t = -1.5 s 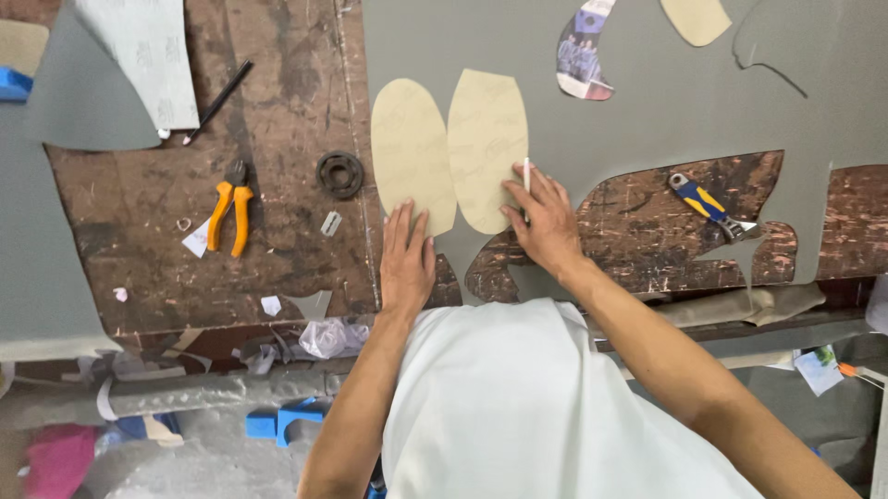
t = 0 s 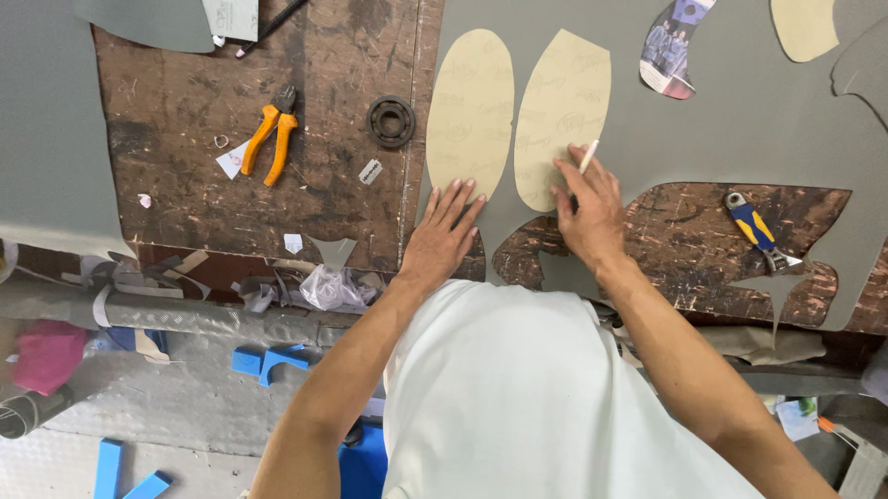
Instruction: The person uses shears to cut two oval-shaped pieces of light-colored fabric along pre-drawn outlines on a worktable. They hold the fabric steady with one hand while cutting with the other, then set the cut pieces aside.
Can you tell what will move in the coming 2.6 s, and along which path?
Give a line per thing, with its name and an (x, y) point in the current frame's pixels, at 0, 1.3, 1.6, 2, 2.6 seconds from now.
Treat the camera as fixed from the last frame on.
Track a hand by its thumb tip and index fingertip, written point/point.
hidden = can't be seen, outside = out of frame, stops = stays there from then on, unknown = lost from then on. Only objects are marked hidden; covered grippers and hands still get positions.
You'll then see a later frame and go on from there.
cream oval pattern piece: (469, 118) (471, 136) stops
white marking pen: (586, 161) (601, 162) (602, 163) (609, 162) (711, 143)
left hand: (475, 231)/(483, 194) (455, 240)/(464, 206) (455, 241)/(463, 209) (455, 243)/(463, 210) (410, 146)/(388, 80)
right hand: (553, 192)/(555, 161) (569, 192)/(574, 163) (568, 193)/(575, 164) (571, 191)/(574, 164) (759, 202)/(775, 185)

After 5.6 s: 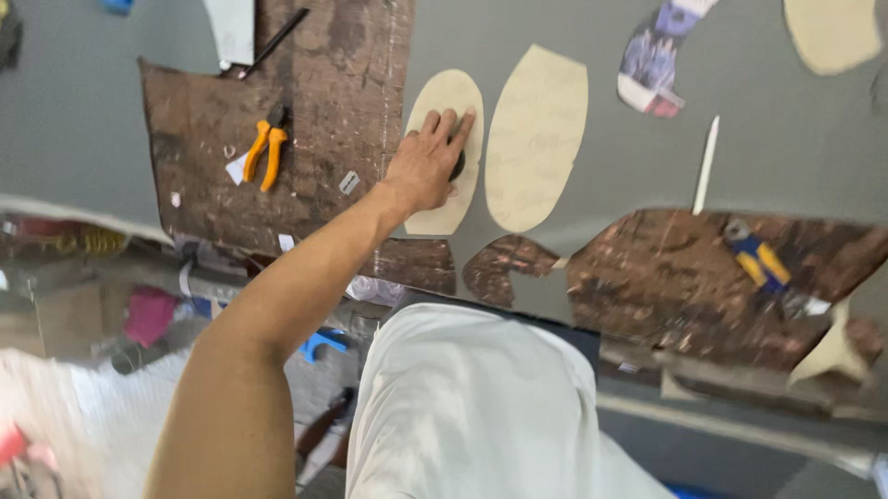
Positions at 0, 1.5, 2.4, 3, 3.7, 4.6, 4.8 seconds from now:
shears with red and black handles: hidden (424, 283) (441, 271) (452, 262) (461, 248) (476, 236) (494, 232)
left hand: (451, 194)/(471, 111) (447, 213)/(471, 125) stops
right hand: (834, 361)/(827, 356) (380, 296)/(402, 295) (395, 293)/(411, 294) (409, 287)/(427, 286) (421, 277)/(440, 273) (443, 277)/(458, 271) (473, 282)/(487, 269)

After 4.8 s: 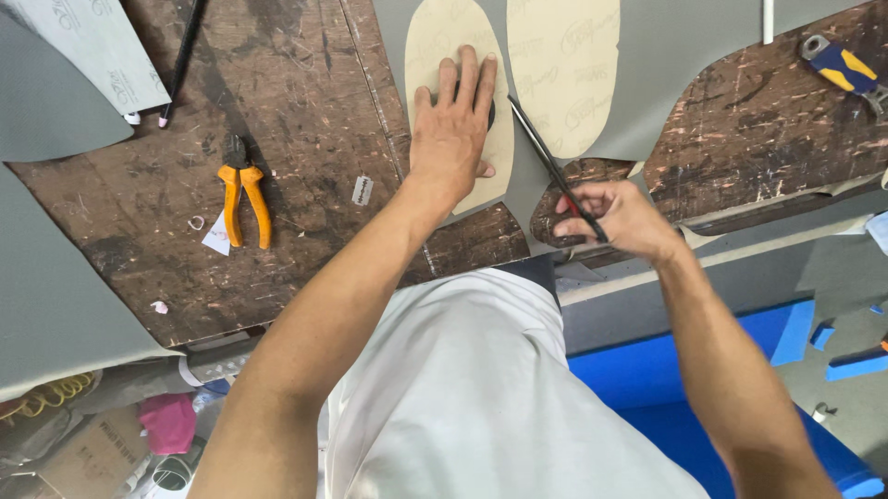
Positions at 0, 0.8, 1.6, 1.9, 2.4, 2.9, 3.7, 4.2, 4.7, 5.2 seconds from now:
shears with red and black handles: (554, 169) (509, 191) (519, 173) (523, 171) (524, 149) (532, 130) (539, 93) (552, 59) (549, 23) outside
left hand: (486, 179)/(485, 56) (484, 177)/(485, 57) (485, 179)/(484, 56) (485, 179)/(478, 53) (488, 180)/(474, 52) (494, 179)/(472, 48) (510, 106)/(463, 38) (509, 99)/(463, 38) (505, 94)/(461, 37) (503, 91)/(457, 36)
right hand: (558, 233)/(560, 212) (502, 236)/(497, 233) (495, 227)/(503, 219) (499, 225)/(510, 216) (505, 209)/(516, 198) (518, 194)/(530, 180) (542, 159)/(550, 145) (573, 124)/(573, 104) (592, 82)/(588, 64) (624, 10)/outside

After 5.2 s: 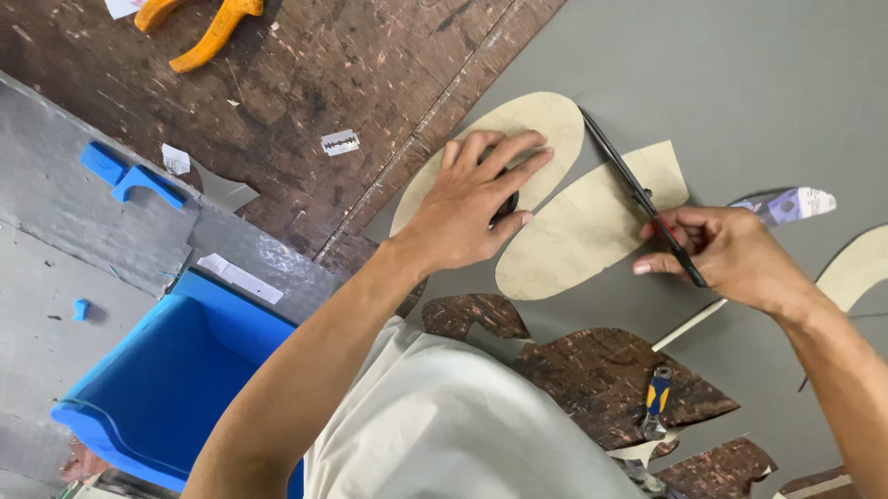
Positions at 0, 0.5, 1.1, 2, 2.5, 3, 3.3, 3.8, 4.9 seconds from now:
shears with red and black handles: (640, 194) (669, 164) (636, 231) (497, 295) (495, 297) (477, 293) (472, 297) (459, 300) (375, 305)
left hand: (527, 223)/(549, 154) (527, 220)/(549, 149) (459, 189)/(466, 144) (396, 272)/(402, 254) (393, 270)/(403, 252) (370, 265)/(395, 243) (364, 263)/(389, 237) (356, 266)/(389, 241) (364, 241)/(390, 228)
right hand: (636, 267)/(646, 244) (698, 236)/(702, 208) (651, 303)/(623, 272) (518, 365)/(521, 329) (510, 360)/(516, 326) (491, 356)/(498, 326) (480, 354)/(489, 330) (464, 356)/(475, 332) (329, 350)/(349, 339)

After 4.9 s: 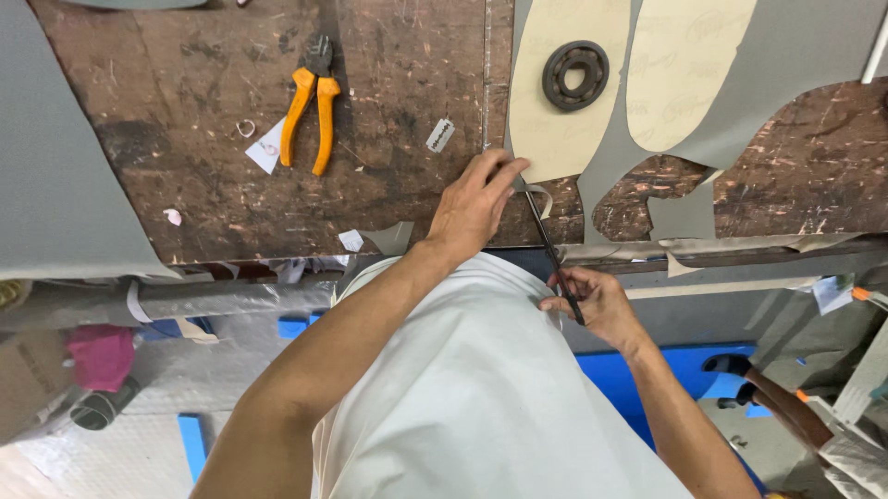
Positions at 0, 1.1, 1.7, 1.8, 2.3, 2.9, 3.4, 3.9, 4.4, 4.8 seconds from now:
shears with red and black handles: (549, 249) (527, 221) (514, 204) (512, 204) (503, 186) (499, 168) (499, 139) (502, 112) (497, 88) (490, 72)
thin gray fabric offcut strip: (534, 194) (513, 196) (503, 193) (501, 194) (488, 184) (483, 158) (469, 140) (461, 113) (442, 79) (425, 56)
left hand: (508, 192)/(521, 164) (502, 194)/(494, 171) (490, 191)/(486, 182) (488, 190)/(485, 181) (480, 192)/(479, 181) (459, 192)/(457, 179) (433, 181)/(430, 169) (406, 162)/(404, 152) (357, 128)/(357, 119) (330, 100)/(333, 91)
right hand: (541, 307)/(550, 290) (510, 276)/(517, 260) (490, 257)/(499, 243) (486, 256)/(496, 243) (472, 235)/(483, 221) (464, 213)/(476, 203) (458, 185)/(472, 177) (453, 155)/(465, 152) (442, 128)/(454, 127) (430, 106)/(444, 106)

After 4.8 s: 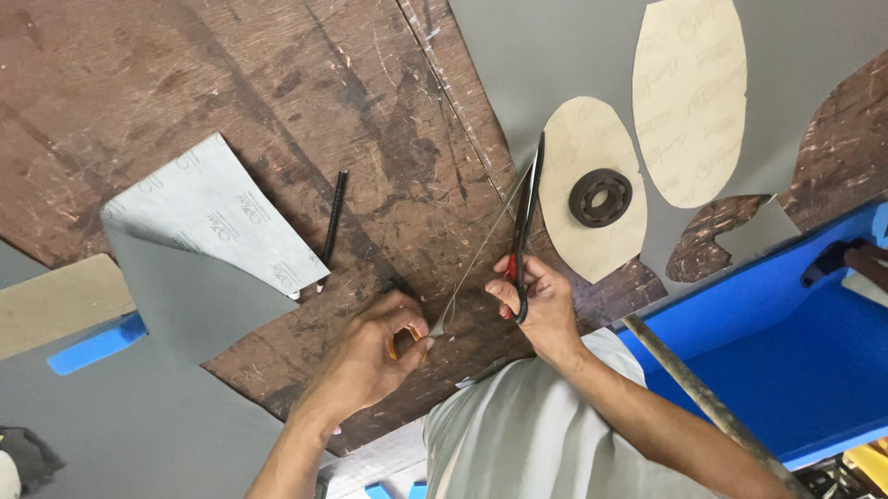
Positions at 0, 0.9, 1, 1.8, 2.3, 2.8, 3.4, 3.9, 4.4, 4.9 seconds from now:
dark metal ball bearing: (599, 197) (599, 197) (599, 197) (599, 197) (599, 197) (602, 200) (681, 220) (865, 178) (860, 176) (805, 142)
shears with red and black handles: (523, 229) (504, 208) (504, 208) (495, 196) (505, 239) (626, 203) (697, 223) (880, 182) (858, 181) (806, 137)
thin gray fabric offcut strip: (472, 263) (448, 251) (447, 249) (445, 246) (478, 248) (642, 41) stops
left hand: (426, 349)/(422, 337) (382, 337)/(382, 319) (378, 337)/(380, 317) (376, 350)/(374, 331) (416, 380)/(412, 359) (542, 363)/(530, 333) (681, 327)/(658, 301) (685, 183)/(698, 135) (696, 196)/(683, 131) (669, 259)/(656, 237)
right hand: (490, 285)/(498, 272) (464, 258)/(466, 254) (462, 256)/(463, 251) (460, 224)/(449, 229) (483, 272)/(475, 284) (610, 258)/(677, 200) (709, 256)/(742, 203) (876, 215)/outside (853, 212)/outside (805, 180)/(852, 101)

